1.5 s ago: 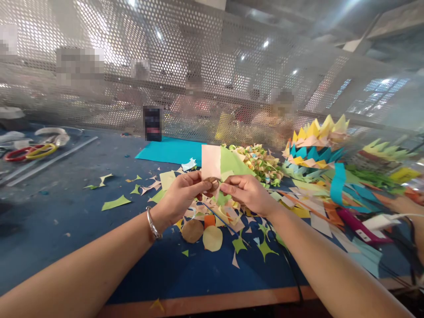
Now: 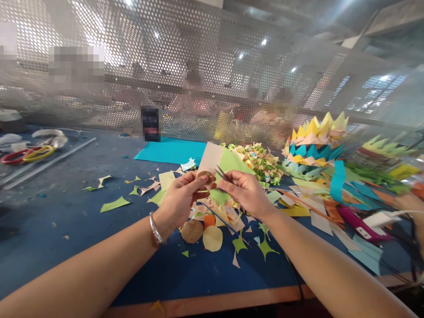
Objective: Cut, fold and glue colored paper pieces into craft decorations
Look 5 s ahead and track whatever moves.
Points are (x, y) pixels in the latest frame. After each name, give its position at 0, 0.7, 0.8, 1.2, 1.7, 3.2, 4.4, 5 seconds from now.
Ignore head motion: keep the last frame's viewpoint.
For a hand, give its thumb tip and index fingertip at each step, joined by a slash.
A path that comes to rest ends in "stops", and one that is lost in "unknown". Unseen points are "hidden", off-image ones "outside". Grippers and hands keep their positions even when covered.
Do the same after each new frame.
pale pink paper piece: (211, 158) (215, 158) (218, 160) (223, 166) (227, 173) (212, 164) (218, 169) (218, 164)
left hand: (210, 177)/(208, 180) (213, 179)/(209, 182) (215, 181)/(210, 184) (217, 183)/(213, 188) (215, 183)/(214, 188) (210, 180)/(210, 183) (216, 180)/(215, 184) (211, 174)/(211, 179)
right hand: (217, 183)/(219, 187) (218, 183)/(220, 194) (218, 183)/(220, 194) (219, 183)/(225, 194) (220, 185)/(227, 197) (217, 189)/(228, 195) (217, 186)/(219, 187) (216, 186)/(222, 195)

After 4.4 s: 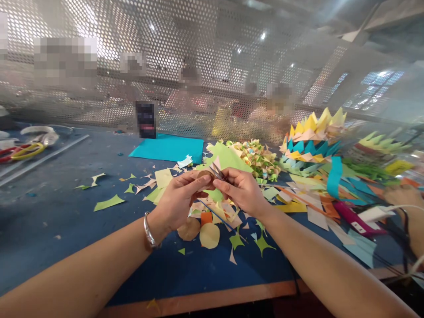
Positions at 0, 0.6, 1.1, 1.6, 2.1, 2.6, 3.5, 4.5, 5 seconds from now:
small brown cardboard circle template: (205, 178) (200, 173) (206, 179) (207, 179) (207, 180) (207, 180) (207, 181) (207, 181) (206, 189)
pale pink paper piece: (214, 166) (214, 161) (226, 165) (228, 166) (228, 167) (228, 170) (226, 172) (224, 174) (201, 168)
left hand: (213, 178)/(212, 182) (207, 172)/(207, 177) (213, 179)/(213, 183) (215, 180)/(216, 184) (215, 182)/(215, 186) (215, 183)/(215, 186) (216, 184)/(214, 191) (216, 184)/(209, 195) (219, 196)/(207, 205)
right hand: (214, 183)/(216, 185) (212, 184)/(218, 192) (215, 182)/(215, 192) (216, 181)/(220, 193) (215, 183)/(221, 194) (216, 183)/(223, 195) (215, 184)/(222, 195) (215, 184)/(222, 194) (212, 190)/(221, 191)

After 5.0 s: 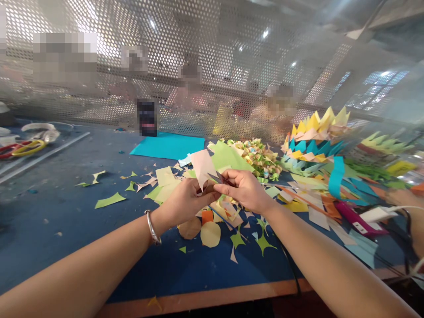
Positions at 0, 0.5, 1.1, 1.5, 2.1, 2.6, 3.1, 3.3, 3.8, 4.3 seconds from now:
small brown cardboard circle template: (207, 187) (212, 185) (207, 175) (209, 177) stops
pale pink paper piece: (203, 166) (212, 157) (198, 157) (202, 159) (202, 160) (202, 160) (203, 161) (207, 157) (203, 158) (214, 192)
left hand: (221, 194)/(209, 203) (221, 186)/(217, 190) (215, 178)/(212, 181) (217, 181)/(214, 185) (218, 181)/(214, 185) (218, 182)/(215, 184) (219, 182)/(213, 185) stops

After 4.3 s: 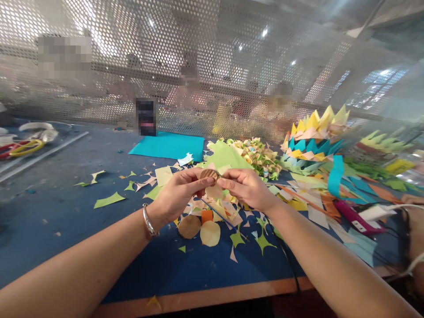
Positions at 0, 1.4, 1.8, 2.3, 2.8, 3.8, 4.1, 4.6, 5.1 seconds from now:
small metal scissors: (220, 177) (220, 179) (220, 180) (220, 180) (220, 177) (229, 174) (226, 175) stops
small brown cardboard circle template: (209, 176) (209, 180) (209, 181) (208, 182) (208, 184) (212, 181) (211, 182) (208, 177) (211, 176)
left hand: (217, 181)/(213, 187) (213, 185)/(215, 189) (213, 186)/(212, 192) (213, 188)/(211, 194) (215, 191)/(218, 194) (216, 178)/(219, 186) (217, 179)/(219, 187) (211, 175)/(214, 178) (213, 175)/(216, 178)
right hand: (217, 182)/(224, 191) (216, 187)/(225, 195) (215, 187)/(223, 195) (215, 187)/(224, 195) (214, 186)/(222, 190) (218, 182)/(223, 180) (216, 185)/(221, 181) (215, 183)/(221, 185) (216, 183)/(223, 188)

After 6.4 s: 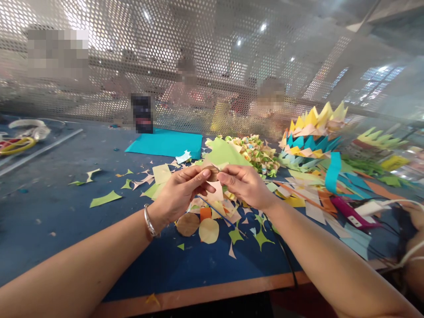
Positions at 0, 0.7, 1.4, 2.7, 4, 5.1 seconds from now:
left hand: (213, 174)/(214, 177) (214, 173)/(215, 176) (212, 172)/(213, 177) (215, 179)/(213, 186) (211, 172)/(209, 176) (215, 176)/(211, 180)

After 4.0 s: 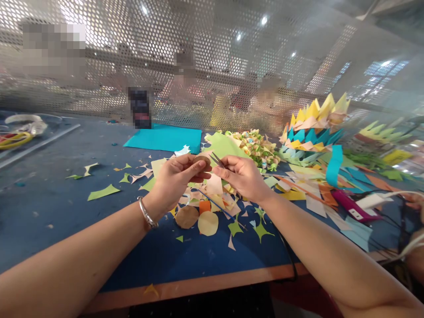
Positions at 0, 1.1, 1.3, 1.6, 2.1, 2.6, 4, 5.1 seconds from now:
small brown cardboard circle template: (203, 163) (207, 165) (207, 167) (208, 170) stops
left hand: (209, 162)/(207, 167) (213, 166)/(209, 171) (214, 170)/(211, 175) (217, 174)/(215, 178) (217, 176)/(216, 180) (215, 175)/(213, 180) (219, 178)/(214, 180) (216, 178)/(214, 182)
right hand: (211, 174)/(218, 175) (212, 177)/(220, 180) (212, 175)/(219, 182) (214, 177)/(219, 184) (212, 178)/(219, 185) (213, 179)/(222, 186) (216, 183)/(224, 188) (218, 183)/(219, 188)

